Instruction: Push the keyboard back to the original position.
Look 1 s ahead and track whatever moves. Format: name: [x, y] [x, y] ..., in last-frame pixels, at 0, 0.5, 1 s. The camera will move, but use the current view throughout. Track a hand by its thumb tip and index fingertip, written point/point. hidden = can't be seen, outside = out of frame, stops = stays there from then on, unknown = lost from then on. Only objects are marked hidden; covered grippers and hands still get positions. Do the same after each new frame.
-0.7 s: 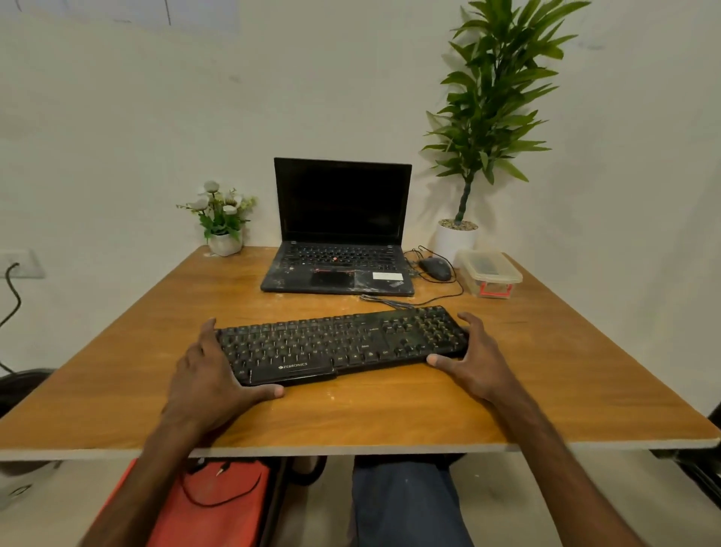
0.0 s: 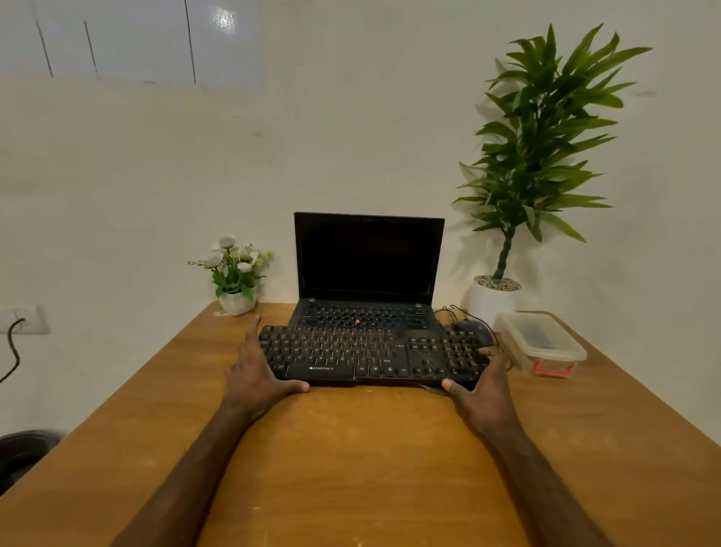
black external keyboard: [373, 354] [372, 351] [356, 349]
left hand: [314, 389]/[258, 315] [313, 383]/[261, 321] [314, 374]/[272, 325]
right hand: [444, 383]/[482, 349] [435, 376]/[473, 343] [430, 374]/[467, 341]

